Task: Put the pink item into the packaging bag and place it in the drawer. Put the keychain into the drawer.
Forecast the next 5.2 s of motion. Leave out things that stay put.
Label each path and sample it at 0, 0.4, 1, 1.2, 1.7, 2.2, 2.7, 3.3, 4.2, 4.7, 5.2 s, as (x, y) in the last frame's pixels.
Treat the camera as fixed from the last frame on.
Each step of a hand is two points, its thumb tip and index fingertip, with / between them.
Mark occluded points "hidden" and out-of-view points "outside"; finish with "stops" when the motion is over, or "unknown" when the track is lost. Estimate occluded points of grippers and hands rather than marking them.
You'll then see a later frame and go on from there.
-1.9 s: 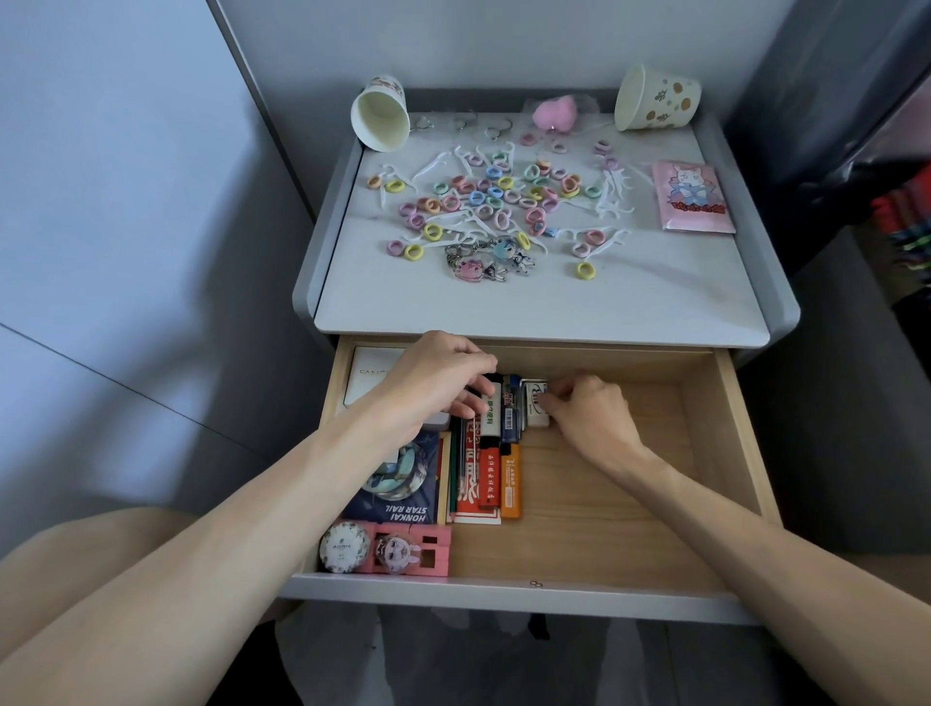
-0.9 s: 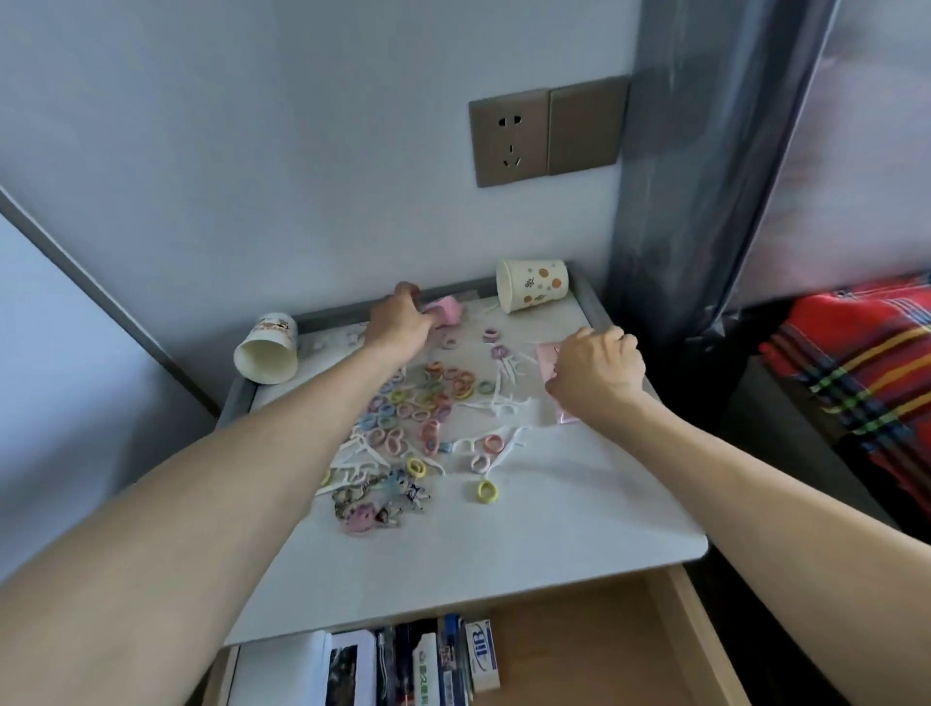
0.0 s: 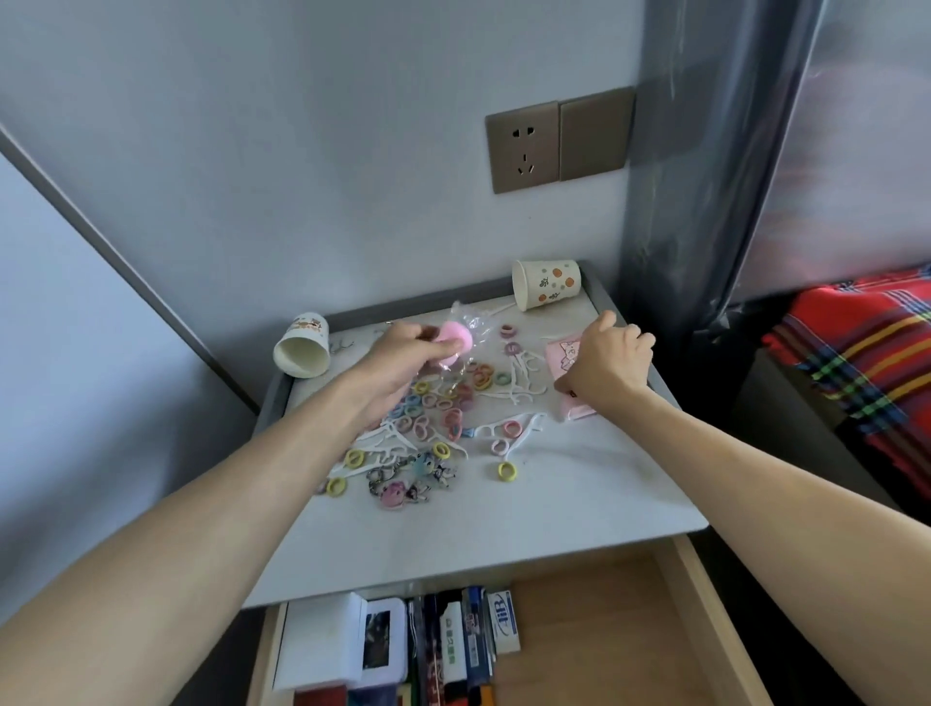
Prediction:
pink makeup sponge in clear wrapper: (454, 341) (472, 430) (535, 627) (607, 688) (632, 594) (650, 618) (642, 616) stops
flat pink cartoon packet: (570, 377) (538, 445) (555, 657) outside (646, 640) (654, 635) (645, 614) stops
cartoon charm keychain: (407, 479) (407, 479) (407, 479) (407, 479) (407, 479) (407, 479) (407, 479) (416, 468) (340, 384) (357, 314) (356, 324)
left hand: (457, 351)/(456, 344) (484, 436)/(492, 431) (573, 643)/(566, 632) (631, 675)/(625, 683) (663, 597)/(628, 599) (652, 589)/(614, 589) (618, 600)/(604, 617) (423, 487)/(388, 480) (335, 351)/(331, 357) (342, 335)/(339, 322) (349, 354)/(341, 331)
right hand: (561, 382)/(606, 337) (547, 420)/(544, 404) (625, 524)/(616, 541) (670, 508)/(649, 507) (651, 480)/(637, 467) (635, 484)/(622, 475) (612, 489)/(599, 487) (554, 499)/(543, 494) (458, 363)/(452, 363) (408, 344)/(414, 326) (399, 349)/(392, 313)

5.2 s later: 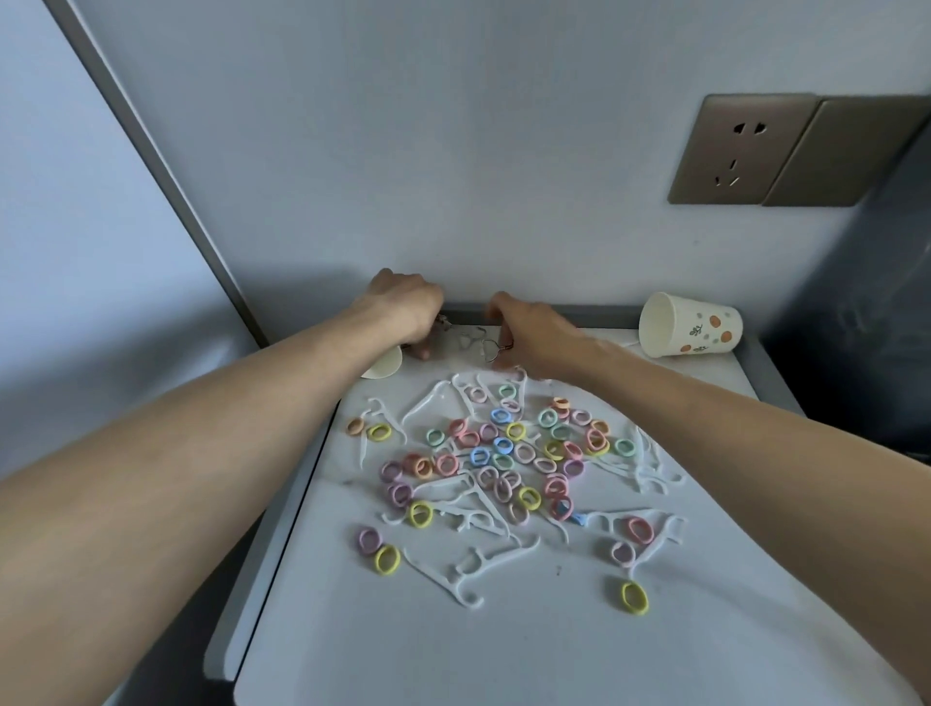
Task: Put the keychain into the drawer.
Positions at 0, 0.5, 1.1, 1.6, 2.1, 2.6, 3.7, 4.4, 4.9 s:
cartoon charm keychain: (439, 323) (439, 327) (450, 319) (407, 257) (390, 253) outside outside outside outside
clear adhesive hook: (473, 344) hidden hidden (450, 334) (485, 287) outside outside outside outside
clear adhesive hook: (498, 345) (476, 339) (470, 320) (422, 249) (413, 239) (452, 652) outside outside outside
clear adhesive hook: (428, 348) (429, 346) (441, 331) (414, 254) (398, 245) outside outside outside outside
left hand: (424, 359)/(419, 328) (438, 361)/(416, 331) (447, 354)/(435, 322) (431, 282)/(420, 283) (426, 275)/(415, 279) outside outside outside outside
right hand: (489, 369)/(487, 321) (463, 364)/(487, 336) (477, 334)/(489, 344) (474, 323)/(469, 324) (503, 281)/(500, 284) outside outside outside outside

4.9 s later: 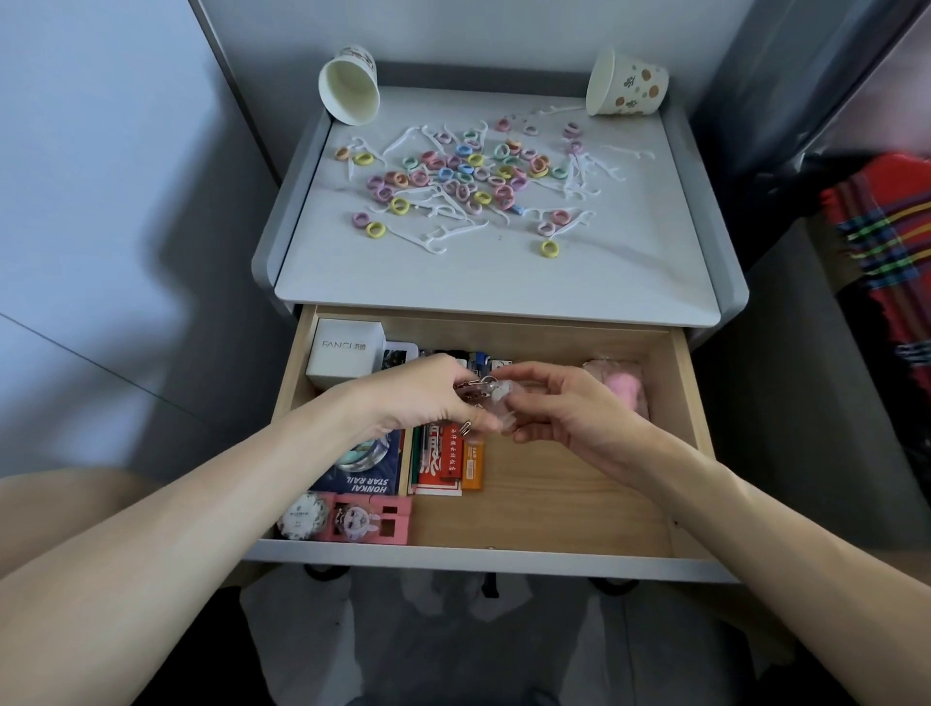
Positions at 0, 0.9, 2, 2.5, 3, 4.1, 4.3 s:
cartoon charm keychain: (471, 396) (470, 376) (478, 419) (481, 412) (489, 424) (454, 529) (454, 529)
clear adhesive hook: (499, 396) (559, 398) stops
clear adhesive hook: (487, 389) (531, 445) (532, 433) stops
left hand: (514, 429)/(496, 427) (500, 390)/(488, 402) (495, 417)/(490, 398) (468, 388)/(476, 376) (465, 392)/(468, 397) (453, 431)/(449, 435) (456, 295)/(455, 315)
right hand: (506, 399)/(491, 382) (536, 452)/(536, 422) (500, 393)/(489, 387) (475, 402)/(484, 385) (489, 408)/(475, 406) (500, 456)/(497, 457) (507, 366)/(504, 372)

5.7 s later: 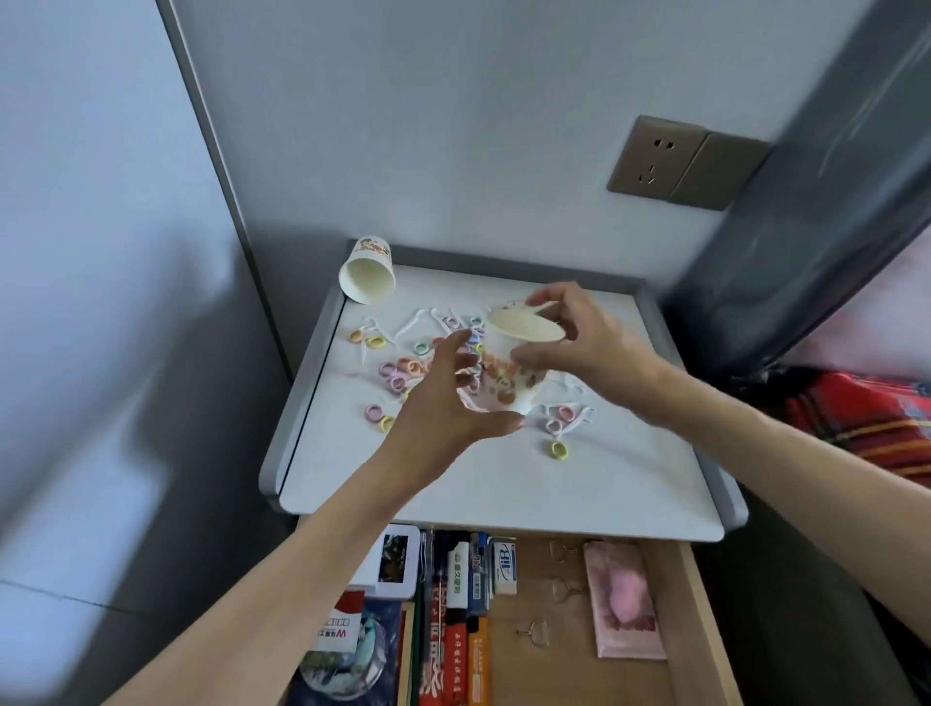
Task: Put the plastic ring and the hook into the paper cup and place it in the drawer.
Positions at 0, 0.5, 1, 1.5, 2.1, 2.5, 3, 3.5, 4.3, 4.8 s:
paper cup with orange dots: (514, 361) (457, 381) (466, 380) (466, 379) (470, 379) (469, 378) (474, 374) (474, 365) (459, 360) (460, 361)
small bunch of white floss picks: (578, 369) (578, 369) (581, 359) (602, 342) (588, 350) (587, 354) (531, 325) (487, 342) hidden hidden
white floss pick: hidden hidden hidden hidden hidden (570, 373) (570, 373) (566, 363) (560, 349) (560, 352)
left hand: (527, 422)/(487, 340) (498, 401)/(452, 333) (501, 405)/(465, 340) (500, 407)/(467, 342) (503, 406)/(470, 341) (502, 404)/(468, 338) (501, 415)/(471, 334) (505, 407)/(468, 321) (500, 389)/(455, 328) (500, 391)/(457, 329)
right hand: (507, 363)/(523, 310) (586, 359)/(609, 336) (588, 366)/(602, 373) (598, 356)/(605, 357) (585, 359)/(605, 367) (591, 360)/(607, 368) (538, 338)/(555, 348) (495, 343)/(487, 343) (560, 359)/(572, 372) (561, 363)/(571, 368)

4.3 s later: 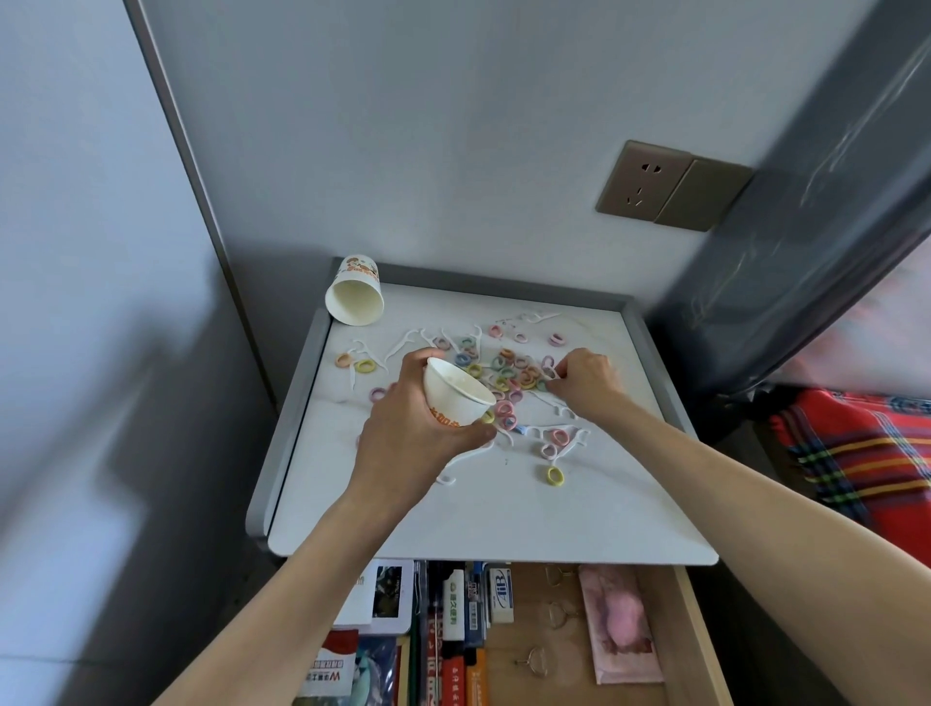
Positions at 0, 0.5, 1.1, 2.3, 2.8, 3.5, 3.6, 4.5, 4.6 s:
white floss pick: (553, 374) (553, 377) (546, 350) (471, 365) hidden hidden hidden hidden hidden
white floss pick: hidden hidden (559, 408) (559, 408) (559, 408) (533, 416) (534, 422) (534, 414) (535, 413)
left hand: (498, 425)/(449, 360) (498, 427)/(451, 361) (493, 422)/(445, 358) (497, 423)/(451, 352) (516, 433)/(457, 359) stops
right hand: (551, 381)/(564, 396) (552, 386)/(563, 391) (545, 360)/(555, 363) (488, 367)/(476, 360) (545, 376)/(546, 378) (544, 429)/(547, 411) (547, 432)/(545, 414) (561, 412)/(544, 404) (562, 413)/(544, 401)

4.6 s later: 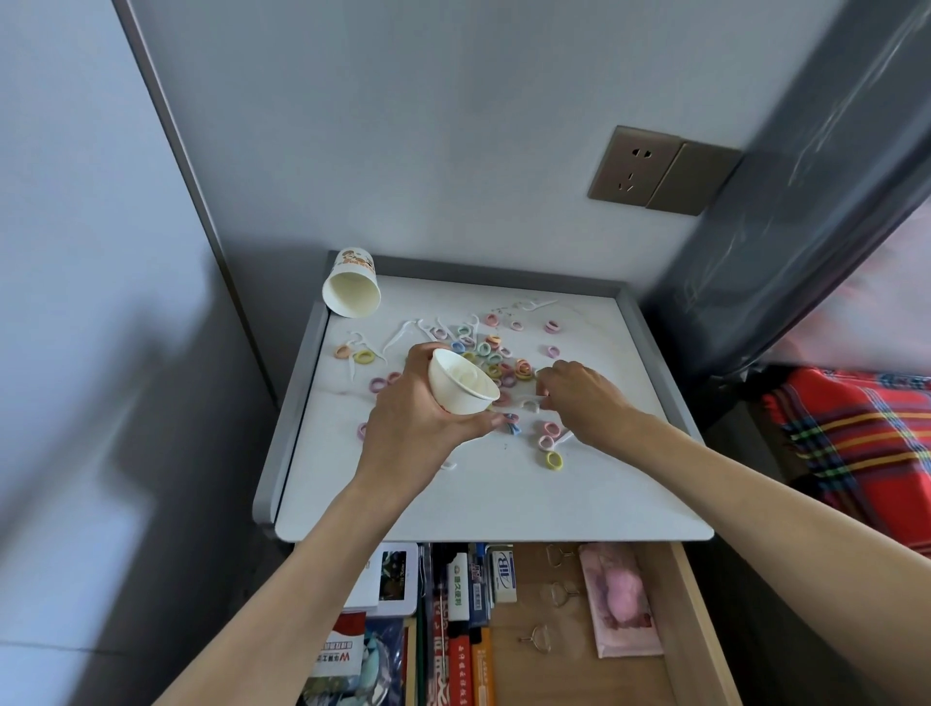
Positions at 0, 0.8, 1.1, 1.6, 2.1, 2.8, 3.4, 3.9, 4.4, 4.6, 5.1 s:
paper cup with orange dots: (461, 384) (443, 381) (424, 371) (384, 357) (366, 356) (357, 361) (362, 348) (337, 338) (344, 334) stops
white floss pick: (568, 429) (568, 429) (579, 430) (458, 443) (430, 433) hidden hidden hidden hidden hidden hidden
left hand: (509, 419)/(455, 356) (488, 413)/(438, 348) (468, 403)/(416, 343) (435, 382)/(379, 335) (420, 382)/(362, 334) (408, 385)/(355, 339) (407, 376)/(353, 319) (382, 361)/(323, 312) (390, 355)/(333, 310) (396, 355)/(339, 309) (399, 352)/(341, 307)
right hand: (559, 398)/(541, 387) (546, 397)/(536, 386) (578, 437)/(577, 429) (470, 441)/(459, 428) (433, 440)/(440, 434) (461, 384)/(456, 389) (449, 296)/(435, 297) (438, 328)/(441, 326) (474, 327)/(476, 320) (451, 335)/(460, 329) (493, 329)/(490, 333)

